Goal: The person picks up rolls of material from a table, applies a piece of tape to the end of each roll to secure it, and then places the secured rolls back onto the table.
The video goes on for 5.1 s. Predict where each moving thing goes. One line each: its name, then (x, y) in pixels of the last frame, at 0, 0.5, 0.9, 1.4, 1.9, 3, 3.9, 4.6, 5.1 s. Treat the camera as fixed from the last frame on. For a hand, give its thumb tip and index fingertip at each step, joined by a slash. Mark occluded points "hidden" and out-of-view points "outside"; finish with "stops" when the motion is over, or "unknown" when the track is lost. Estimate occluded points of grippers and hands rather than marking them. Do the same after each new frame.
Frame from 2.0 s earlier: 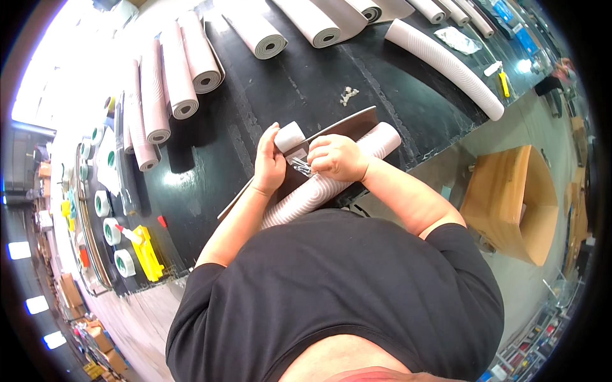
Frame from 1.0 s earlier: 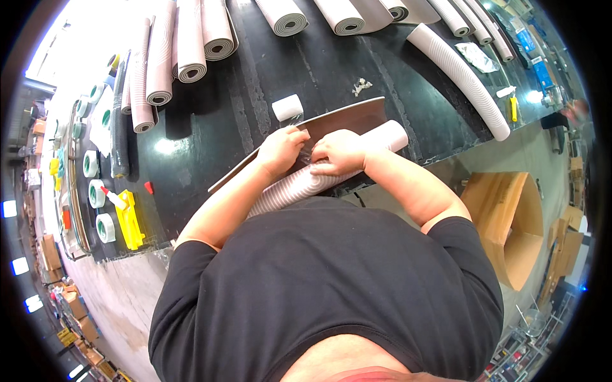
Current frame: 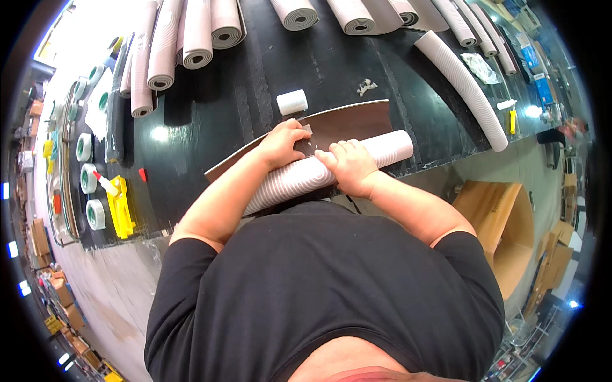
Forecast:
pink ribbed rolled mat: (323, 169) (321, 165) (305, 145) (303, 135) (299, 145) (295, 128) (304, 121) (329, 107) (338, 91)
small roll of clear tape: (292, 102) (292, 102) (292, 102) (292, 102) (292, 102) hidden hidden (287, 153) (312, 116)
left hand: (302, 157)/(308, 138) (302, 158)/(310, 136) (298, 156)/(290, 132) (288, 156)/(279, 121) (270, 164)/(270, 138) (289, 154)/(287, 121) (292, 164)/(298, 134) (306, 146)/(287, 109) (323, 99)/(319, 103)
right hand: (335, 177)/(320, 154) (326, 190)/(324, 154) (301, 138)/(318, 119) (336, 143)/(319, 117) (336, 163)/(321, 132) (322, 144)/(307, 101) (319, 146)/(327, 106) (320, 141)/(331, 102) (313, 88)/(330, 68)

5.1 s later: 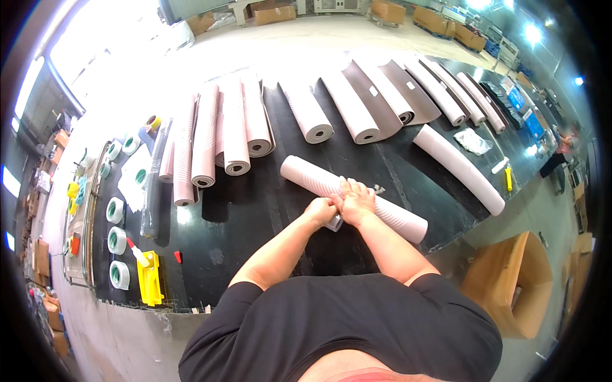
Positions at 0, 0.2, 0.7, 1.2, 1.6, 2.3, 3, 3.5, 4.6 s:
pink ribbed rolled mat: (352, 196) (356, 187) (310, 141) (289, 121) stops
pink ribbed rolled mat: (348, 105) (348, 105) (348, 105) (344, 96) (365, 135) (347, 257) (353, 256) (356, 256) (347, 250)
small roll of clear tape: (333, 223) (321, 252) (273, 245) (273, 245) (272, 248) (276, 276) (376, 234) (361, 225) (345, 188)
left hand: (340, 206)/(337, 208) (333, 243)/(330, 245) (274, 241)/(273, 244) (269, 245)/(269, 248) (267, 240)/(267, 244) (265, 253)/(269, 259) (371, 231)/(369, 226) (344, 224)/(360, 215) (347, 227)/(350, 224)
right hand: (332, 197)/(345, 178) (343, 177)/(351, 170) (288, 128)/(308, 108) (346, 126)/(365, 103) (382, 180)/(395, 148) (403, 271)/(390, 242) (367, 237)/(373, 219) (369, 250)/(371, 249) (346, 249)/(352, 234)

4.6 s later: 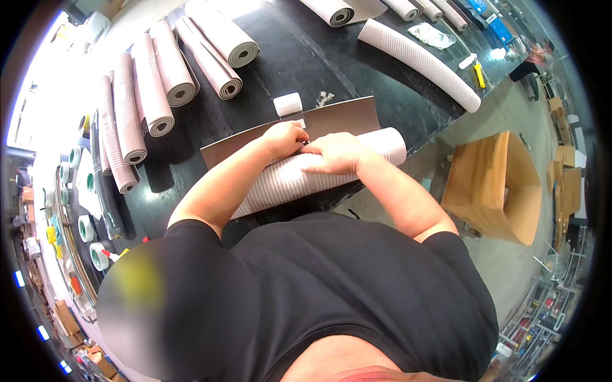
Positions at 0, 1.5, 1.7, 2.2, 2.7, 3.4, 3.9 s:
pink ribbed rolled mat: (308, 174) (288, 158) (289, 155) (291, 119) (293, 141) (312, 139) (340, 112)
small roll of clear tape: (288, 104) hidden hidden hidden hidden hidden (302, 168)
left hand: (303, 147)/(305, 142) (297, 118)/(284, 115) (275, 126)/(272, 113) (281, 135)/(273, 101) (294, 177)/(296, 143) (299, 173)/(305, 137) (312, 148)/(295, 134)
right hand: (304, 174)/(309, 154) (311, 167)/(306, 137) (316, 171)/(310, 134) (307, 138)/(290, 105) (321, 185)/(318, 131) (336, 181)/(329, 131) (330, 121)/(351, 87)

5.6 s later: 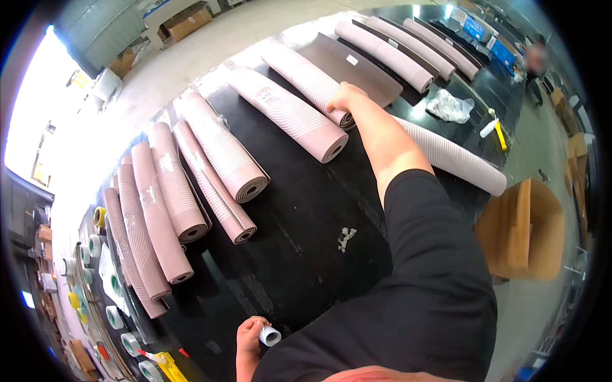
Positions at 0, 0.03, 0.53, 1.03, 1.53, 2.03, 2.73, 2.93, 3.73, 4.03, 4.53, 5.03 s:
pink ribbed rolled mat: (308, 81) (310, 81) (305, 74) (302, 289) (290, 292) (315, 327) (317, 354) (324, 344) (308, 266) (320, 286) (334, 332) (317, 293)
small roll of clear tape: (270, 335) (270, 335) (272, 331) (244, 348) (232, 354) (218, 360) stops
left hand: (261, 322)/(266, 323) (261, 322)/(266, 323) (264, 316)/(268, 318) (232, 335)/(231, 333) (215, 339)/(193, 335) (266, 354)/(235, 329) (305, 361)/(302, 361) (321, 320)/(315, 305) (295, 302)/(292, 291) (276, 281)/(263, 269) (293, 353)/(284, 325) (288, 319)/(277, 314)
right hand: (330, 111)/(344, 93) (332, 109)/(345, 92) (371, 115)/(372, 71) (379, 261)/(366, 260) (345, 266)/(336, 230) (368, 310)/(339, 285) (382, 316)/(372, 320) (412, 355)/(401, 370) (343, 253)/(340, 239) (340, 244)/(347, 217) (384, 318)/(365, 293) (368, 285)/(367, 268)

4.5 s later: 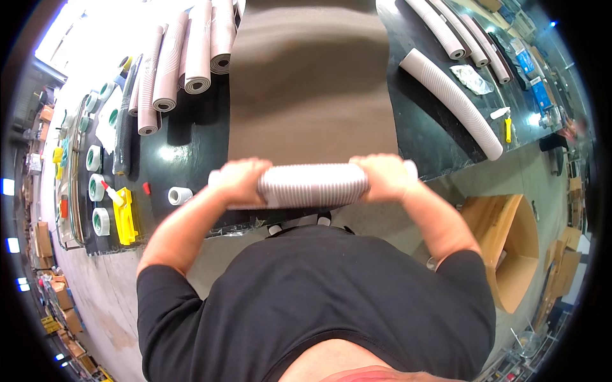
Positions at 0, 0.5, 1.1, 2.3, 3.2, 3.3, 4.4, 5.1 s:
pink ribbed rolled mat: (314, 184) (315, 128) (316, 147) (326, 147) (322, 188) (323, 195) (314, 200) (318, 217)
left hand: (262, 198)/(267, 162) (274, 155)/(268, 142) (276, 148)/(276, 132) (271, 156)/(272, 129) (281, 198)/(279, 175) (280, 211)/(279, 188) (283, 212)/(288, 199) (267, 225)/(272, 209)
right hand: (365, 192)/(356, 159) (360, 155)/(365, 130) (353, 147)/(357, 130) (349, 153)/(355, 134) (364, 200)/(366, 175) (368, 206)/(369, 185) (366, 207)/(367, 198) (363, 216)/(360, 210)

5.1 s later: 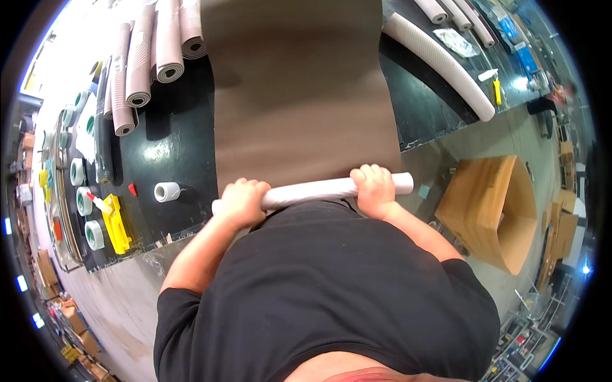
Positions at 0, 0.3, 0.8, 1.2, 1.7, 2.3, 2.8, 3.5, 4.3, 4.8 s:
pink ribbed rolled mat: (313, 192) (301, 40) (308, 143) (310, 145) (313, 140) (308, 115) (301, 83) (304, 109) (321, 103) (318, 112)
left hand: (260, 209)/(264, 191) (205, 16)/outside (265, 157)/(261, 142) (261, 153)/(259, 147) (264, 151)/(257, 141) (257, 112)/(249, 101) (263, 67)/(254, 57) (285, 80)/(275, 69) (311, 94)/(301, 84) (303, 95)/(300, 94)
right hand: (360, 185)/(357, 179) (401, 31)/(403, 8) (344, 146)/(346, 130) (346, 140)/(349, 133) (350, 136)/(353, 133) (333, 120)/(343, 104) (310, 88)/(320, 73) (332, 129)/(331, 89) (348, 123)/(347, 89) (359, 133)/(351, 93)

